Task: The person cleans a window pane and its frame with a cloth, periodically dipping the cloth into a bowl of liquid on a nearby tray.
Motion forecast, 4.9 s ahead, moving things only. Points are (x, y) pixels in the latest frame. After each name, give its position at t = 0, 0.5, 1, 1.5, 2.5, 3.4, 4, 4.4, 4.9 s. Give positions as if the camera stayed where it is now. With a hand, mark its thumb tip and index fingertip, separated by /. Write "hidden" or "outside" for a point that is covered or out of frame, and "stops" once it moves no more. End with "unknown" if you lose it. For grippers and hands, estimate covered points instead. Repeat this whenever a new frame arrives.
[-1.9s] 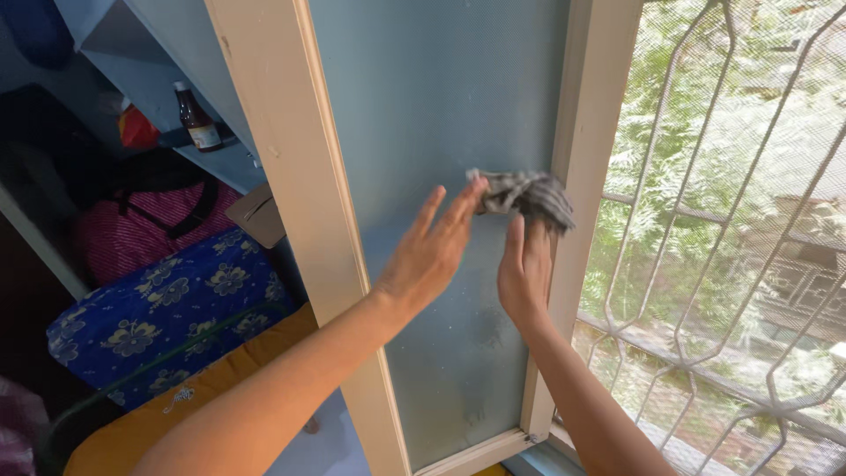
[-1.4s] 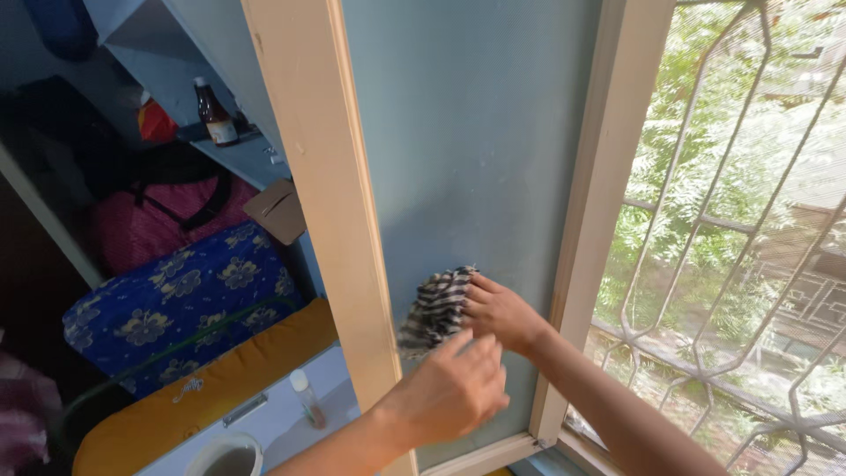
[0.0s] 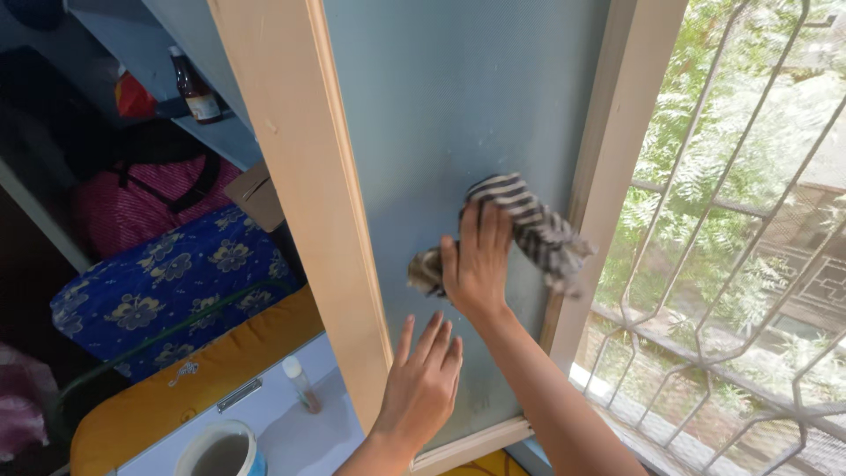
black and white checked cloth: (509, 227) (494, 209) (529, 266) (541, 329) (491, 361) (496, 353) (511, 383) (498, 346) (512, 356)
left hand: (455, 361)/(455, 328) (453, 317)/(447, 279) (470, 318)/(464, 277) (498, 272)/(513, 300) (467, 299)/(474, 311) (452, 306)/(452, 306) (469, 330)/(472, 318) (530, 389)/(518, 384) (488, 394)/(478, 374)
right hand: (448, 241)/(473, 207) (440, 197)/(461, 152) (496, 261)/(515, 229) (553, 237)/(539, 236) (527, 350)/(515, 351) (567, 344)/(559, 345) (587, 326)/(579, 325) (524, 333)/(521, 319) (549, 291)/(537, 271)

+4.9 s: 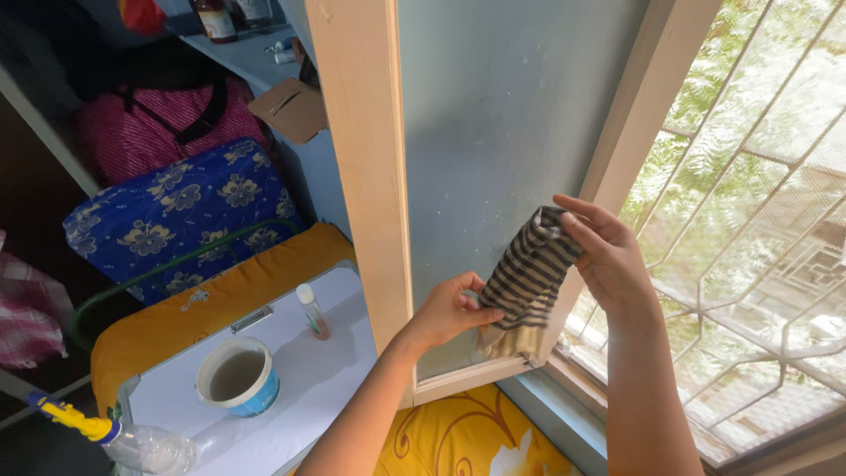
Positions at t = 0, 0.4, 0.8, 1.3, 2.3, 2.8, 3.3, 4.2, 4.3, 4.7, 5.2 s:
black and white checked cloth: (526, 280) (484, 298) (518, 253) (514, 142) (505, 209) (499, 240) (498, 223) (483, 335) (484, 326) (497, 324) (477, 357)
left hand: (500, 315)/(491, 299) (495, 271)/(485, 254) (491, 232)/(483, 210) (501, 167)/(512, 136) (495, 254)/(502, 209) (478, 287)/(492, 246) (485, 275)/(489, 231) (462, 366)/(480, 333) (469, 363)/(484, 326) (472, 353)/(493, 325) (459, 384)/(479, 361)
right hand: (570, 219)/(558, 202) (510, 283)/(514, 247) (540, 260)/(542, 241) (586, 131)/(601, 121) (510, 217)/(561, 194) (504, 249)/(555, 227) (513, 233)/(554, 205) (497, 338)/(508, 332) (504, 317)/(531, 308) (506, 310)/(540, 297) (496, 349)/(525, 335)

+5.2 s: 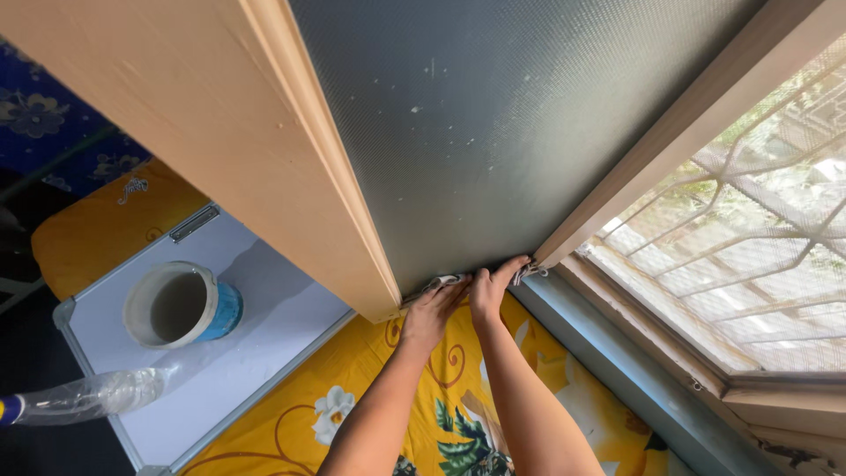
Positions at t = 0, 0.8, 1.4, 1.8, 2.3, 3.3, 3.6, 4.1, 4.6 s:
black and white checked cloth: (465, 279) (404, 340) (533, 135) hidden hidden (624, 144) (504, 279) (318, 381) (228, 407)
left hand: (443, 309)/(467, 284) (385, 327)/(383, 327) (512, 164)/(511, 12) unknown
right hand: (488, 269)/(525, 252) (411, 330)/(411, 318) (495, 198)/(506, 149) unknown

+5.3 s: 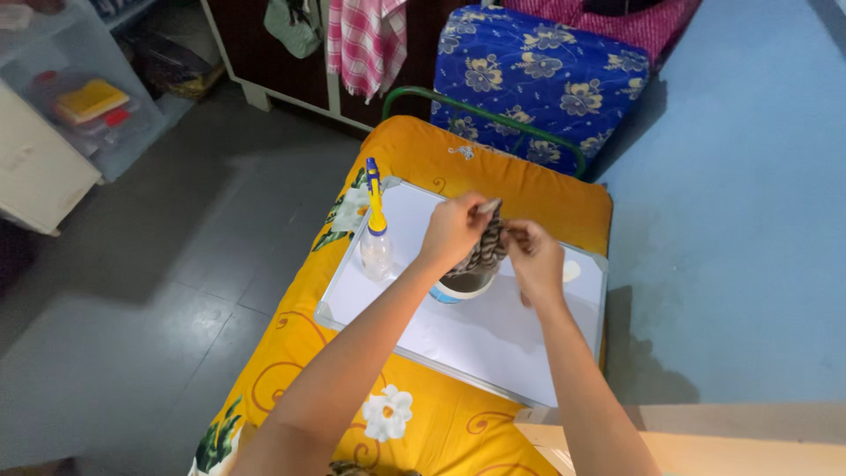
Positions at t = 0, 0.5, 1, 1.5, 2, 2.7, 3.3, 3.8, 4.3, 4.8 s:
black and white checked cloth: (484, 245) (463, 272) (460, 255) (459, 256) (478, 215) (455, 256) (450, 258) (468, 241) (480, 209) (450, 259)
left hand: (488, 208)/(483, 204) (454, 266)/(461, 265) (449, 255)/(455, 252) (450, 251)/(458, 244) (476, 211)/(477, 202) (446, 254)/(450, 252) (439, 268)/(443, 263) (454, 238)/(454, 227) (472, 205)/(468, 193) (440, 280)/(438, 279)
right hand: (505, 234)/(505, 226) (468, 279)/(471, 256) (449, 270)/(454, 271) (462, 255)/(463, 255) (495, 183)/(499, 184) (459, 257)/(460, 254) (450, 267)/(450, 268) (496, 241)/(494, 232) (504, 197)/(506, 192) (450, 271)/(447, 272)

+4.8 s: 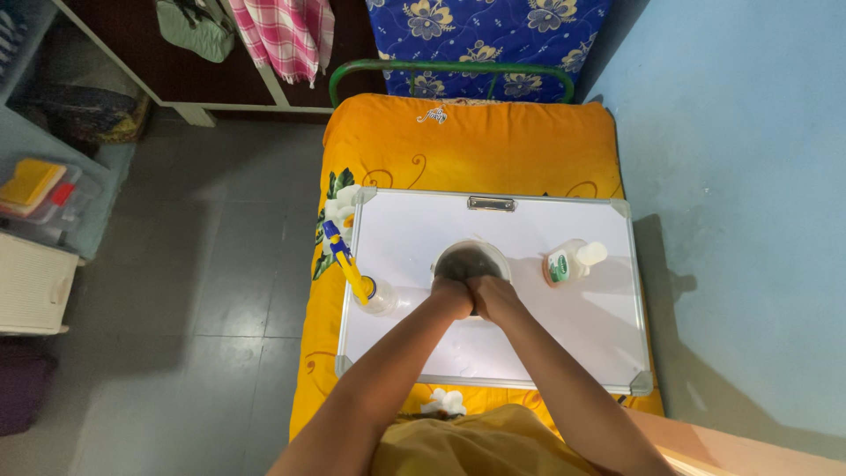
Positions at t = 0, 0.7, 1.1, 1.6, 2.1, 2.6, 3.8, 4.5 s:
black and white checked cloth: (468, 274) (481, 266) (486, 253) (490, 253) (505, 242) (489, 273) (500, 252) (484, 264)
left hand: (463, 301)/(460, 297) (470, 246)/(477, 251) (468, 236)/(480, 245) (496, 225)/(482, 227) (525, 232)/(518, 227) (474, 281)/(460, 260) (489, 269)/(478, 255) (465, 244)/(450, 244)
right hand: (473, 292)/(469, 291) (481, 250)/(485, 248) (483, 240)/(488, 243) (500, 229)/(500, 223) (463, 277)/(470, 262) (498, 278)/(495, 259) (518, 255)/(523, 240) (479, 274)/(483, 253)

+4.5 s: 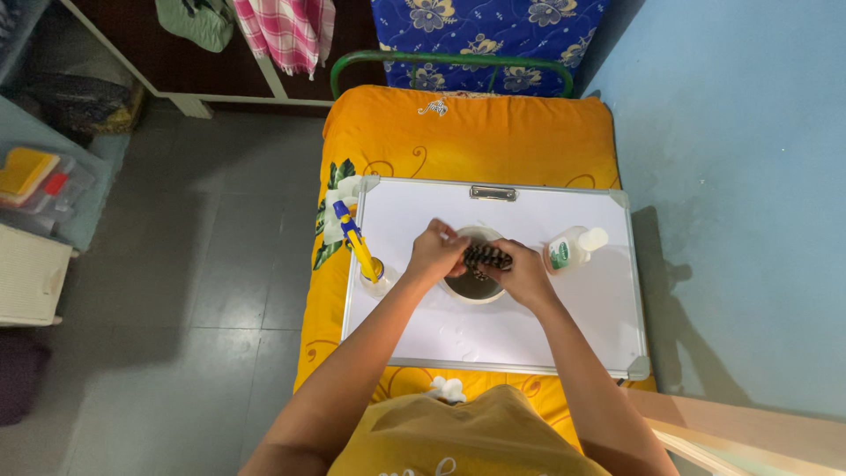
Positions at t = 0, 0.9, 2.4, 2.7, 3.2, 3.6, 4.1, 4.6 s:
black and white checked cloth: (486, 258) (483, 261) (486, 246) (489, 250) (500, 255) (488, 248) (487, 261) (511, 279)
left hand: (468, 238)/(454, 238) (484, 295)/(487, 272) (490, 257)/(488, 252) (487, 256)/(484, 245) (495, 297)/(494, 292) (505, 275)/(490, 244) (484, 267)/(483, 249) (496, 283)/(491, 249)
right hand: (481, 268)/(486, 247) (499, 271)/(483, 247) (498, 252)/(496, 252) (500, 259)/(500, 257) (505, 277)/(483, 241) (499, 260)/(497, 254) (498, 269)/(499, 270) (508, 292)/(515, 270)

